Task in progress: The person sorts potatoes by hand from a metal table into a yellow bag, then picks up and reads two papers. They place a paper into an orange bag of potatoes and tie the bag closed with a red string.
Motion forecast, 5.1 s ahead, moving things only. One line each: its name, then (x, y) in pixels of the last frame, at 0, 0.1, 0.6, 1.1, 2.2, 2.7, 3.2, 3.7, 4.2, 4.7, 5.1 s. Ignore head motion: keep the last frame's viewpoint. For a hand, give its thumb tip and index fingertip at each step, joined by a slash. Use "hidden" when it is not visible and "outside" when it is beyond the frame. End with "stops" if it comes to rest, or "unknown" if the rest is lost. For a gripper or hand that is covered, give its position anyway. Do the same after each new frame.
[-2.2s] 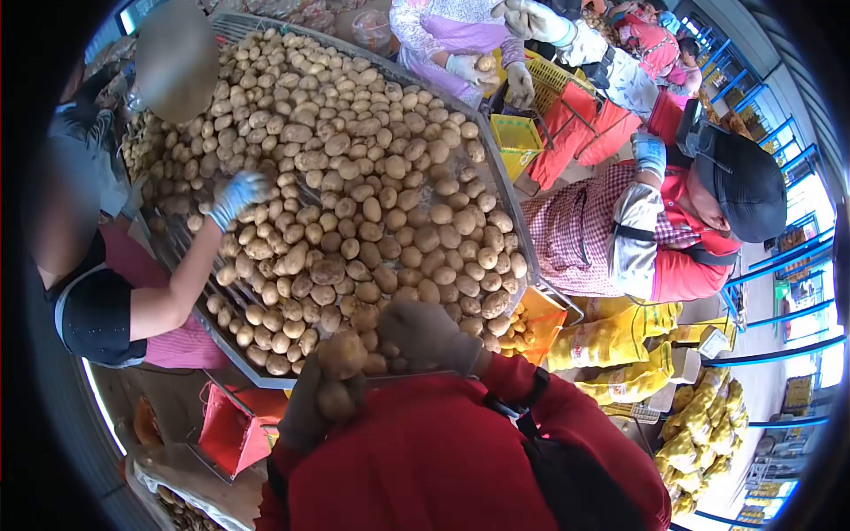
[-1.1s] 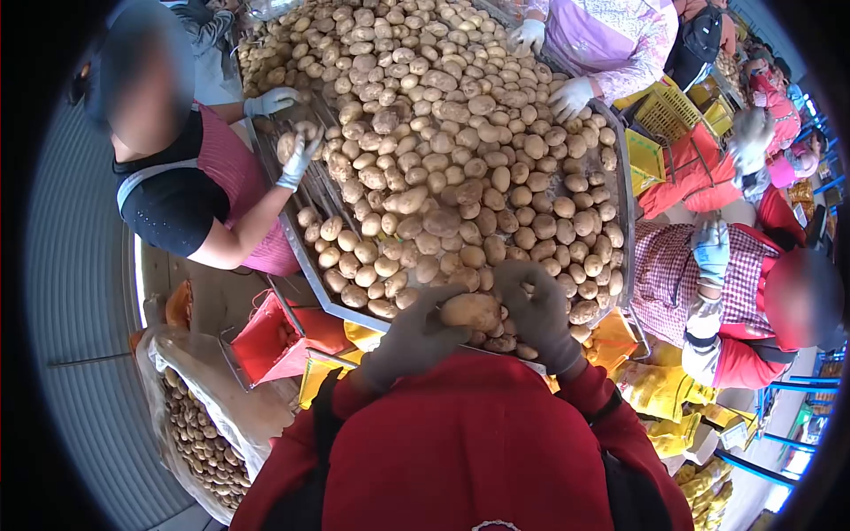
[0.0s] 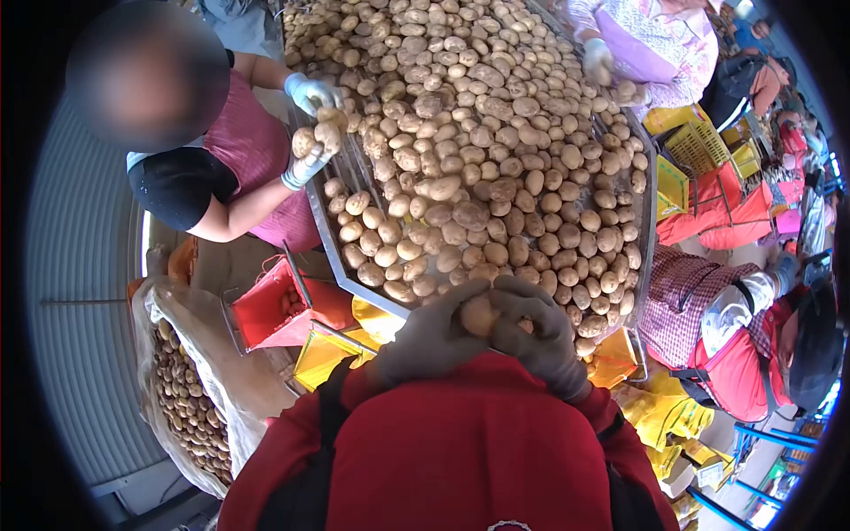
handful of potatoes: (479, 316) (476, 315) (394, 364) hidden hidden hidden hidden hidden hidden hidden hidden
handful of potatoes: hidden hidden hidden hidden hidden hidden hidden hidden (496, 252) (462, 271) (430, 296)
left hand: (483, 340)/(479, 284) (485, 337)/(478, 279) (392, 355)/(404, 323) (310, 366)/(310, 360) (511, 187)/(506, 161) (470, 224)/(474, 200) (470, 212)/(468, 195) (470, 211)/(466, 192) (515, 299)/(523, 269) (484, 273)/(479, 244) (451, 307)/(460, 275)
right hand: (495, 331)/(498, 298) (505, 311)/(504, 296) (438, 285)/(430, 280) (393, 338)/(379, 324) (574, 339)/(574, 326) (608, 197)/(618, 177) (630, 161)/(634, 151) (635, 159)/(617, 153) (505, 264)/(505, 241) (545, 228)/(544, 216) (477, 280)/(474, 279)

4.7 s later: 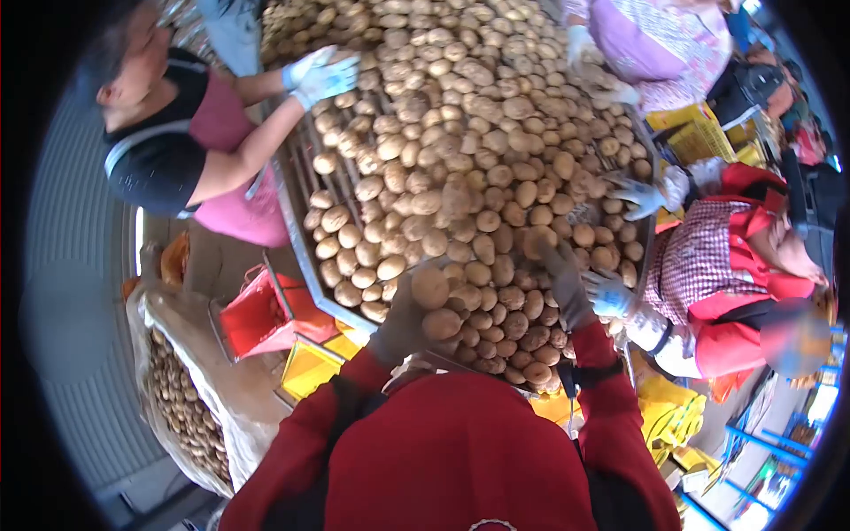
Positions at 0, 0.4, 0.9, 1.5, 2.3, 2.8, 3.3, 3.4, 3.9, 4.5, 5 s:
handful of potatoes: (434, 304) (402, 329) (309, 403) hidden hidden hidden hidden hidden hidden hidden hidden
left hand: (456, 309)/(453, 274) (422, 342)/(433, 307) (313, 409)/(308, 384) (302, 329)/(293, 316) (486, 321)/(496, 270) (490, 318)/(493, 272) (430, 302)/(436, 278) (426, 309)/(431, 284) (423, 317)/(420, 287) (426, 312)/(418, 281) (421, 316)/(411, 281)
right hand: (527, 253)/(528, 236) (452, 309)/(450, 303) (404, 336)/(406, 341) (443, 365)/(452, 363) (573, 324)/(569, 315) (508, 353)/(511, 326) (543, 369)/(546, 355) (526, 365)/(531, 348) (545, 370)/(549, 358) (555, 369)/(569, 351) (483, 356)/(474, 341)

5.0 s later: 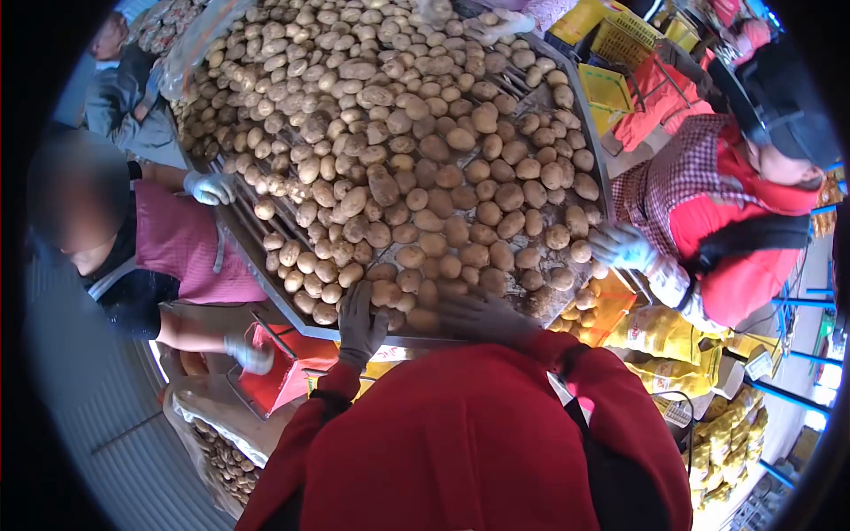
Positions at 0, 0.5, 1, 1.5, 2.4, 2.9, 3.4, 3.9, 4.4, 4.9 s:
oval potato: hidden (499, 257) (500, 261) (388, 368) hidden hidden hidden hidden hidden hidden
handful of small potatoes: hidden hidden hidden hidden hidden hidden hidden hidden (397, 358) (357, 375)
left hand: (388, 312)/(366, 283) (381, 306)/(368, 281) (378, 305)/(368, 282) (375, 349)/(395, 345) (379, 252)/(369, 227) (441, 303)/(442, 272) (399, 325)/(396, 303) (361, 297)/(357, 279) (393, 380)/(394, 347) (347, 358)/(359, 337)
right hand: (463, 329)/(446, 317) (504, 272)/(510, 253) (505, 266)/(494, 247) (430, 312)/(429, 304) (480, 319)/(465, 299) (484, 288)/(481, 265) (485, 282)/(478, 256) (482, 319)/(486, 307) (411, 335)/(416, 316) (370, 330)/(375, 305)

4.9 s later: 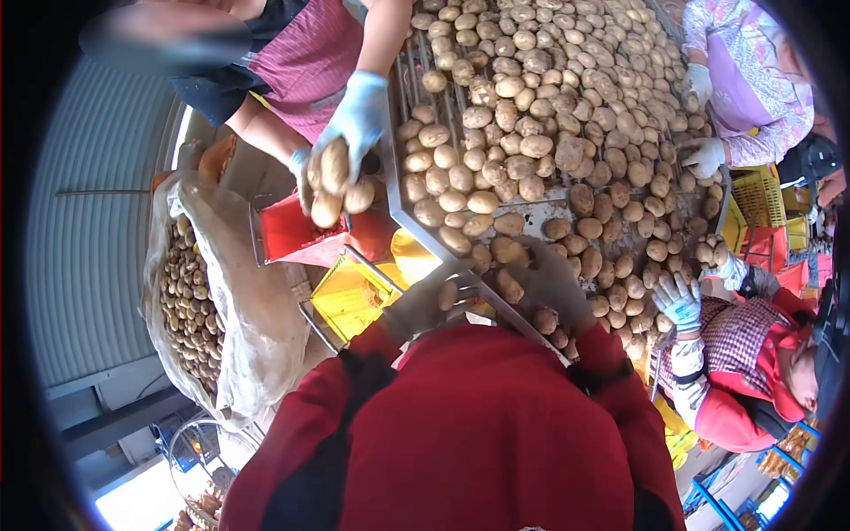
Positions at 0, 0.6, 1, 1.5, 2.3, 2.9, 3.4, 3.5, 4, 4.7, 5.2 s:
handful of small potatoes: (449, 296) (422, 294) (418, 314) (285, 240) hidden hidden hidden hidden hidden hidden hidden
left hand: (456, 275)/(475, 262) (403, 264)/(438, 279) (417, 290)/(438, 292) (290, 231)/(301, 221) (564, 159)/(554, 122) (593, 235)/(607, 219) (626, 249)/(641, 218) (626, 232)/(642, 210) (647, 154)/(642, 128) (604, 176)/(607, 157) (609, 171)/(604, 146)
right hand: (504, 266)/(512, 246) (456, 226)/(457, 220) (431, 303)/(423, 282) (496, 286)/(489, 268) (589, 309)/(605, 286) (592, 306)/(601, 289) (584, 311)/(595, 294) (583, 309)/(595, 291) (583, 305)/(598, 287) (584, 314)/(598, 292) (606, 288)/(615, 274)

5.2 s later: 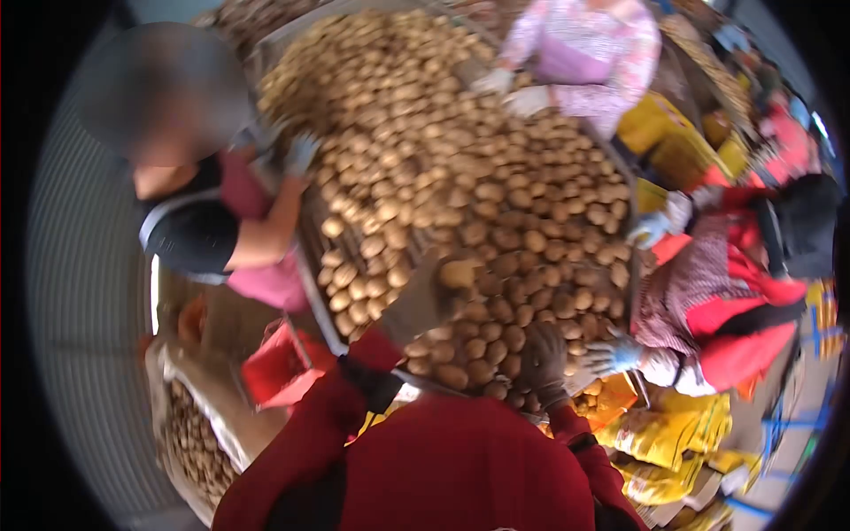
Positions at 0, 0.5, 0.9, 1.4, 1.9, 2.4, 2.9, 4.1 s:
round potato: (457, 273) (433, 320) (433, 320) hidden hidden hidden hidden hidden
left hand: (453, 266)/(447, 243) (424, 353)/(425, 344) (418, 321)/(406, 296) (433, 302)/(425, 300) (404, 302)/(400, 302) (449, 305)/(436, 297) (454, 296)/(449, 285) (370, 388)/(369, 375)
right hand: (526, 346)/(528, 332) (515, 356)/(515, 336) (513, 373)/(514, 353) (515, 382)/(517, 366) (513, 377)/(514, 360) (511, 386)/(514, 363) (526, 393)/(526, 377) (493, 427)/(491, 414)

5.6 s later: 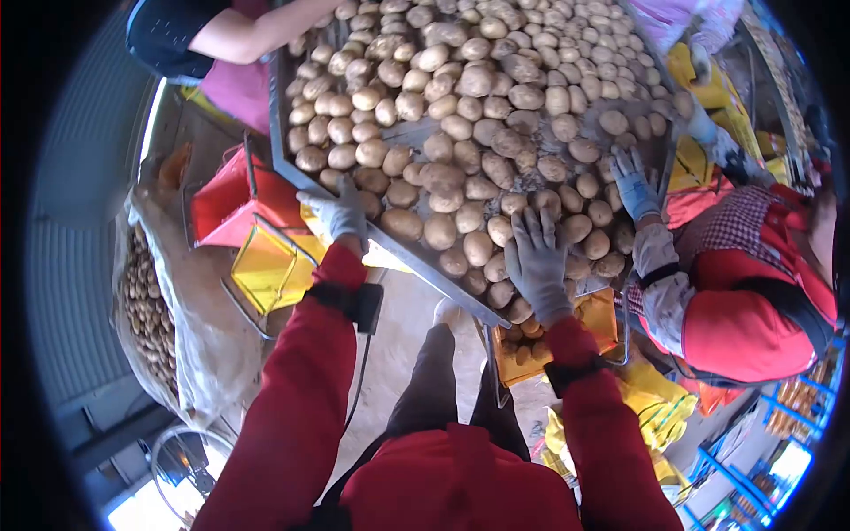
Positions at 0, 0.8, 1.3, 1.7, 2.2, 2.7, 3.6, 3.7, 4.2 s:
large oblong potato: (401, 223) (401, 223) (416, 218) (488, 226) (502, 242) (526, 353) (355, 318) (348, 296) (271, 287)
left hand: (346, 175)/(300, 193) (347, 195)/(341, 207) (353, 197)/(334, 209) (347, 194)/(339, 209) (397, 218)/(353, 204) (476, 301)/(480, 307) (348, 327)/(371, 297) (344, 292)/(364, 290) (272, 285)/(278, 271)
right hand: (518, 242)/(520, 219) (495, 282)/(491, 270) (423, 225)/(420, 211) (488, 251)/(485, 225) (499, 264)/(506, 216) (522, 374)/(531, 326) (358, 328)/(367, 308) (361, 303)/(362, 297) (421, 228)/(417, 239)

